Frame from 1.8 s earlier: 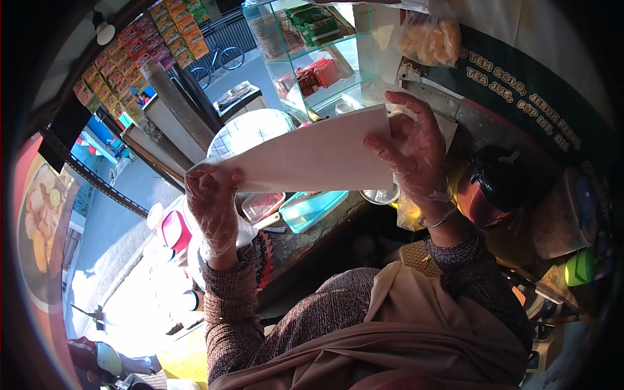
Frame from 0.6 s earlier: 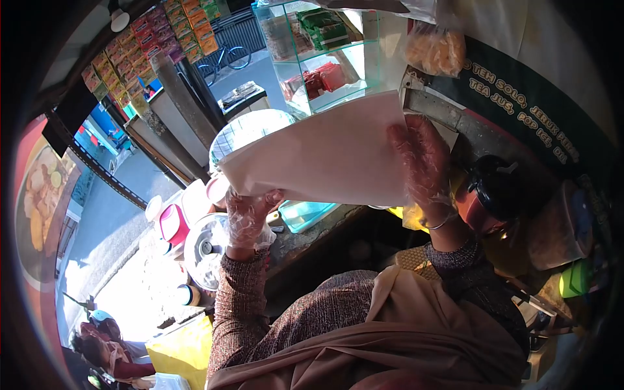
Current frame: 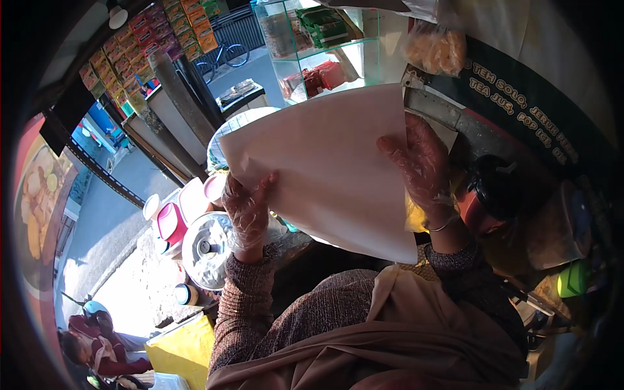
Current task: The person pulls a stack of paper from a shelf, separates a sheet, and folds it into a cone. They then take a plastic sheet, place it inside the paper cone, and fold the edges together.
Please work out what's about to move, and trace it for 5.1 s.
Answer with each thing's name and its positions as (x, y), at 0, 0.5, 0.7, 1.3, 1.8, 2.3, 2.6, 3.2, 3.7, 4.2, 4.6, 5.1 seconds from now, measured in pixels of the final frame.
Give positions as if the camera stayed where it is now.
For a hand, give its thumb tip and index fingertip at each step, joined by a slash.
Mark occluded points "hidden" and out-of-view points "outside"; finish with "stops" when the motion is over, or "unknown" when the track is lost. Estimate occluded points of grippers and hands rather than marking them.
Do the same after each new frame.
pale wrapping paper sheet: (327, 166) (314, 169) (321, 180) (353, 169) (351, 183) (359, 201) (347, 188) (333, 182) (323, 203) (308, 195) (306, 184) (337, 196)
left hand: (270, 171)/(256, 156) (261, 155)/(256, 144) (294, 143)/(295, 131) (262, 179)/(264, 169) (279, 175)/(274, 160) (268, 160)/(283, 155) (256, 151)/(272, 141) (264, 145)/(264, 132) (280, 139)/(283, 104) (243, 148)/(265, 134) (265, 134)/(274, 125) (313, 155)/(315, 149)
right hand: (383, 140)/(387, 111) (383, 116)/(410, 77) (343, 113)/(334, 68) (422, 93)/(419, 85) (437, 120)/(434, 119) (445, 123)/(447, 122) (439, 128)/(441, 125) (429, 139)/(430, 133) (329, 148)/(325, 140) (380, 169)/(381, 172) (372, 138)/(365, 122) (331, 152)/(333, 146)

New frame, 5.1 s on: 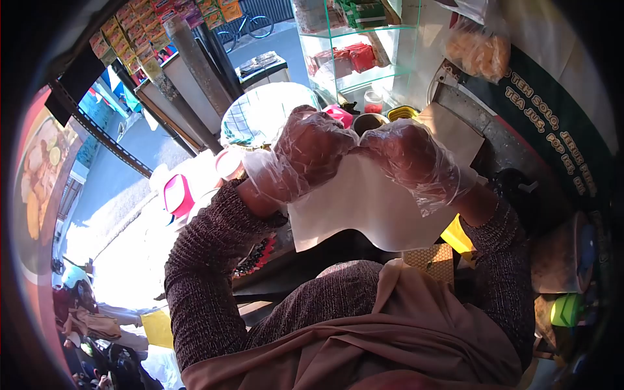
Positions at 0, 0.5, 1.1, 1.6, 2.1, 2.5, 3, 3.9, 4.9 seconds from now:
pale wrapping paper sheet: (366, 200) (376, 208) (353, 209) (345, 197) (359, 172) (366, 173) (340, 174) (428, 136) (387, 174)
left hand: (345, 150)/(348, 144) (345, 173)/(346, 149) (275, 167)/(294, 144) (329, 152)/(334, 134) (303, 173)/(306, 163) (337, 165)/(336, 137) (315, 149)/(321, 140) (279, 105)/(259, 67) (358, 108)/(348, 109)
right hand: (365, 150)/(369, 143) (396, 173)/(401, 170) (422, 186)/(420, 180) (378, 167)/(374, 143) (401, 115)/(403, 100) (334, 153)/(340, 127) (345, 140)/(341, 124) (488, 65)/(484, 53) (374, 103)/(372, 93)

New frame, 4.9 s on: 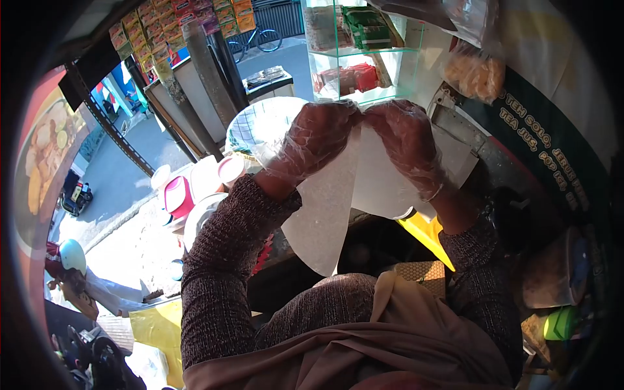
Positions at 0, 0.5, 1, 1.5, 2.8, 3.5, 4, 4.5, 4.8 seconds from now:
pale wrapping paper sheet: (380, 180) (361, 188) (368, 199) (344, 220) (350, 152) (343, 154) (352, 160) (359, 152) (352, 159)
torn pale paper piece: (322, 210) (296, 215) (277, 237) (239, 243) (229, 162) (219, 157) (217, 153) (219, 147) (221, 149)
left hand: (357, 120)/(348, 121) (340, 131)/(339, 131) (307, 161)/(322, 141) (266, 196)/(277, 153) (180, 154)/(171, 134) (165, 154)/(160, 141) (145, 159)/(144, 148) (140, 155)/(146, 146) (162, 154)/(161, 137)
right hand: (371, 117)/(370, 107) (363, 124)/(370, 123) (350, 125)/(359, 119) (401, 197)/(387, 163) (442, 126)/(432, 125) (432, 126)/(423, 125) (439, 126)/(426, 122) (444, 128)/(429, 125) (442, 122)/(431, 121)

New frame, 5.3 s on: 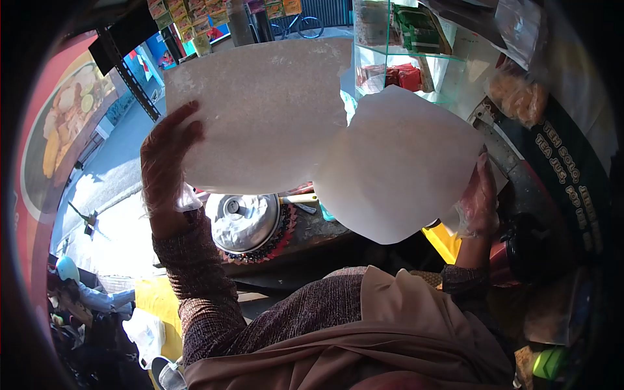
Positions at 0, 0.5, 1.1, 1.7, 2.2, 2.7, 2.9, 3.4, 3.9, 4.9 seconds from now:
pale wrapping paper sheet: (400, 164) (388, 139) (403, 218) (432, 204) (458, 173) (493, 180) (493, 181) (499, 193) (502, 186) (553, 247)
torn pale paper piece: (263, 117) (257, 145) (268, 217) (305, 172) (377, 136) (391, 142) (424, 159) (418, 121) (413, 106) hidden
large brown wrapping paper sheet: (453, 176) (453, 176) (453, 176) (453, 176) (453, 176) (453, 176) (453, 176) (453, 176) (453, 176) (494, 142)
left hand: (193, 122)/(193, 107) (218, 134)/(202, 104) (210, 155)/(209, 137) (241, 139)/(247, 125) (347, 123)/(337, 98) (367, 117)/(360, 96) (414, 135)/(419, 124) (394, 118)/(395, 116) (416, 110)/(409, 113) (427, 106)/(427, 107)
right hand: (484, 150)/(473, 134) (435, 171)/(472, 126) (461, 175)/(457, 155) (479, 180)/(478, 168) (496, 164)/(498, 152) (525, 174)/(528, 167) (524, 179)/(528, 172) (522, 196)/(526, 191) (522, 188)/(525, 181) (545, 237)/(559, 225)

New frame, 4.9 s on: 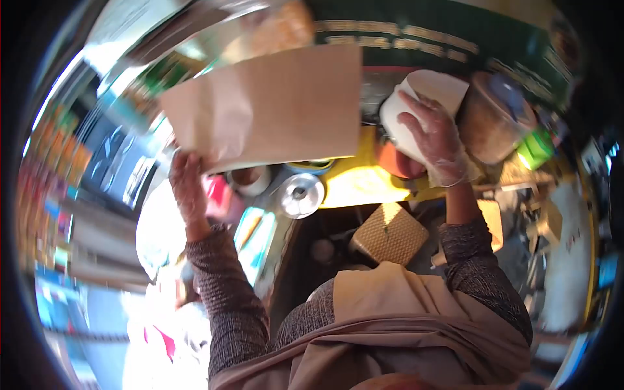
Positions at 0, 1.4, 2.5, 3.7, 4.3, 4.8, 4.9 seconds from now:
pale wrapping paper sheet: (419, 112) (111, 324) hidden hidden outside outside outside
large brown wrapping paper sheet: (268, 107) (182, 336) outside outside outside outside outside
left hand: (193, 153)/(195, 152) (195, 380)/(183, 376) outside outside outside unknown
right hand: (401, 115)/(403, 90) (176, 274)/(169, 274) outside outside outside outside outside

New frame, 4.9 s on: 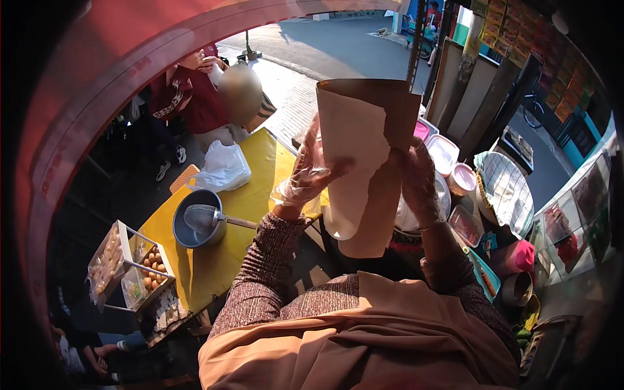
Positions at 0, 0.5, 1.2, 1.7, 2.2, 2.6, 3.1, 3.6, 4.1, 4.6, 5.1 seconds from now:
pale wrapping paper sheet: (351, 156) (355, 164) (365, 146) (338, 119) (393, 134) (371, 76) (386, 107) (381, 135) (361, 118) (328, 122) (314, 125)
large brown wrapping paper sheet: (385, 175) (390, 185) (391, 192) (397, 165) (415, 172) (422, 141) (459, 141) (440, 140) (419, 149) (392, 152) (372, 142)
left hand: (351, 162)/(332, 112) (354, 154)/(349, 134) (352, 185)/(345, 153) (341, 209)/(323, 200) (331, 223)/(326, 219) (346, 186)/(334, 160) (354, 158)/(347, 150) (343, 107)/(366, 97) (320, 156)/(385, 161) (340, 200)/(314, 161) (324, 208)/(288, 167)
right hand: (405, 149)/(400, 136) (402, 146)/(409, 144) (406, 133)/(417, 119) (436, 119)/(437, 113) (460, 115)/(460, 108) (460, 112)/(463, 102) (502, 95)/(504, 84) (473, 98)/(473, 85) (449, 97)/(452, 90) (424, 92)/(433, 85) (415, 102)/(424, 91)

